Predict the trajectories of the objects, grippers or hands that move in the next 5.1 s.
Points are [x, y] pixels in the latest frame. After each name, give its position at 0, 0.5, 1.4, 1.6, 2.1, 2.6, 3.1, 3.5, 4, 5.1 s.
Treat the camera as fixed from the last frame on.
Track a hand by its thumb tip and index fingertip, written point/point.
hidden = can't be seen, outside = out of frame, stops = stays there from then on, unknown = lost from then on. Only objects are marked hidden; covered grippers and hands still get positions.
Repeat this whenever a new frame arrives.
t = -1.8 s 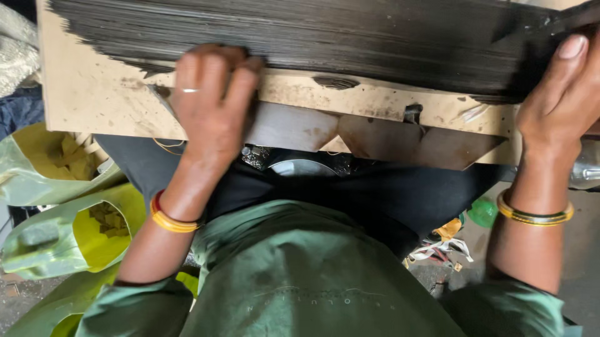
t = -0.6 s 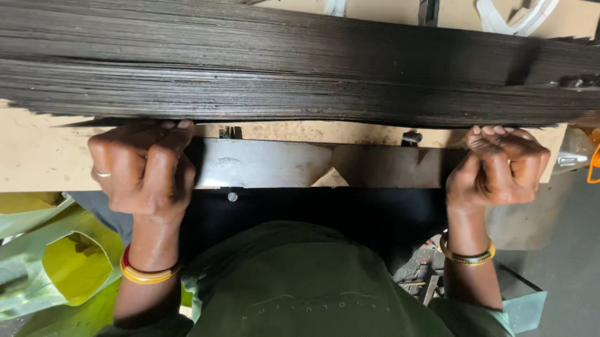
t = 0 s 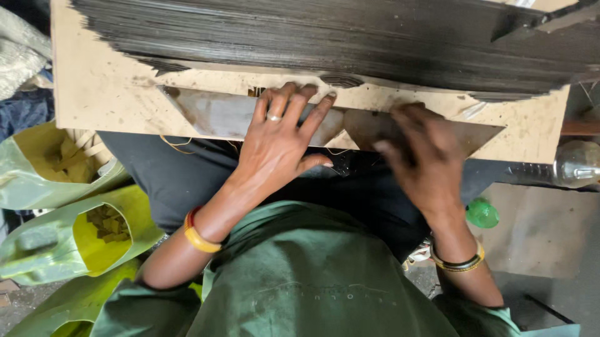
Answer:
dark notched steel lamination sheet: [339, 122] [344, 124] [354, 121] [347, 125] [309, 90] [309, 86] [314, 79] [330, 90] [330, 85] hidden
left hand: [326, 161]/[326, 101] [331, 155]/[326, 103] [311, 135]/[327, 114] [195, 110]/[191, 99] [90, 59]/[77, 38] [75, 49]/[56, 39] [94, 76]/[83, 57] [136, 66]/[131, 67] [95, 69]/[92, 62] [337, 76]/[342, 63]
right hand: [382, 143]/[400, 110] [366, 150]/[380, 111] [387, 143]/[401, 131] [386, 145]/[396, 144] [377, 118]/[379, 120] [373, 113]/[381, 110] [382, 110]/[386, 103] [380, 93]/[395, 88] [373, 90]/[386, 96] [508, 70]/[510, 67]

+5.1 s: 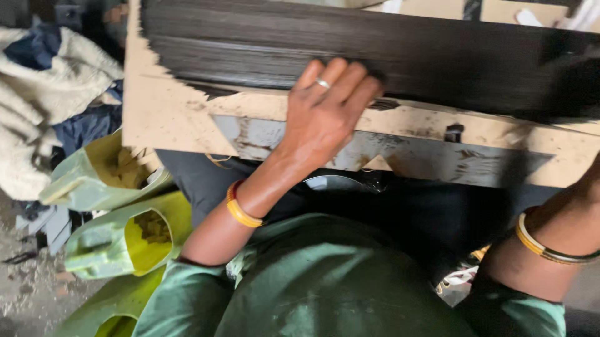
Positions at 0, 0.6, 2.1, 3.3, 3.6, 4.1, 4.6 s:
knife with black taped handle: hidden [536, 164] [369, 125] [222, 102] [192, 147] [232, 122] hidden
left hand: [369, 98]/[375, 86] [366, 101]/[369, 93] [165, 84]/[162, 70] [152, 89]/[142, 80] [157, 88]/[147, 78] [167, 93]/[154, 81] [225, 93]/[209, 80]
right hand: [551, 92]/[555, 89] [532, 155]/[512, 146] [358, 123]/[368, 120] [200, 103]/[195, 93] [196, 141]/[196, 139] [241, 126]/[233, 116] unknown

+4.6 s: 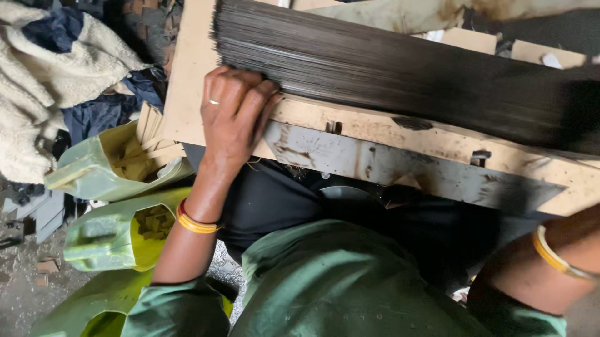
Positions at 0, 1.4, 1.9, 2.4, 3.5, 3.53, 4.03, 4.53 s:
stained grey notched steel lamination sheet: [408, 166] [408, 166] [408, 166] [408, 166] [416, 165] [416, 167] [459, 175] [467, 156]
left hand: [280, 97]/[272, 84] [268, 102]/[271, 101] [283, 100]/[282, 102] [282, 101]/[285, 99] [381, 185]/[391, 143] [381, 185]/[393, 146] [391, 181]/[410, 157] [405, 171]/[431, 148]

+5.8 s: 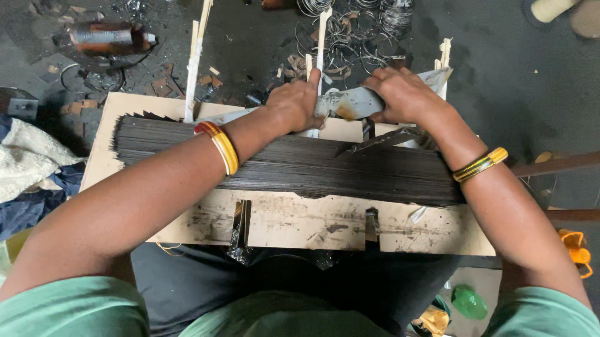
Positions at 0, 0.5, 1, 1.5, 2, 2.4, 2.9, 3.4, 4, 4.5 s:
stained grey notched steel lamination sheet: [339, 101] [363, 93] [361, 223] [342, 236] [355, 219] [338, 206] [316, 200] hidden hidden hidden
left hand: [326, 130]/[315, 72] [342, 116]/[343, 71] [259, 268]/[265, 238] [303, 250]/[316, 232] [315, 231]/[333, 216] [310, 218]/[318, 206] [301, 210]/[305, 201] [280, 210]/[287, 195] [238, 205]/[242, 200] [251, 220]/[246, 209]
right hand: [373, 121]/[362, 82] [412, 118]/[415, 71] [542, 254]/[566, 241] [476, 258]/[468, 246] [488, 227]/[483, 215] [485, 214]/[492, 216] [479, 215]/[483, 214] [465, 220]/[464, 216] [454, 224]/[451, 217] [503, 251]/[508, 245]

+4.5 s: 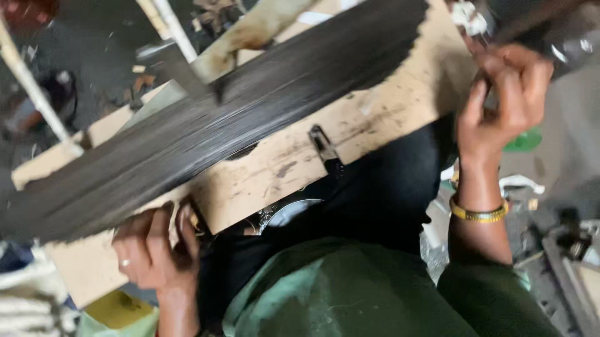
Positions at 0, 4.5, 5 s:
right hand: [477, 74]/[480, 61] [407, 144]/[430, 128] [408, 138]/[432, 126]

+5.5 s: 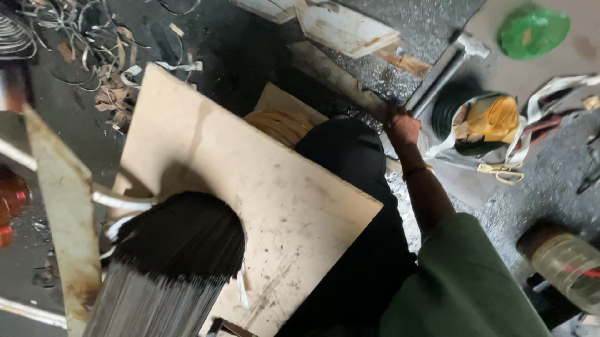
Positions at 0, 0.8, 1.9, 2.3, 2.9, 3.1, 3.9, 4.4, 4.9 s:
rusty greenish steel lamination sheet: [70, 243] [70, 243] [70, 243] [76, 223] outside outside outside outside outside
bundle of narrow steel lamination strips: [342, 82] [451, 131] outside outside outside outside outside outside outside
right hand: [380, 118]/[386, 92] [439, 138]/[463, 104] outside [97, 181]/[74, 163] outside outside outside outside outside

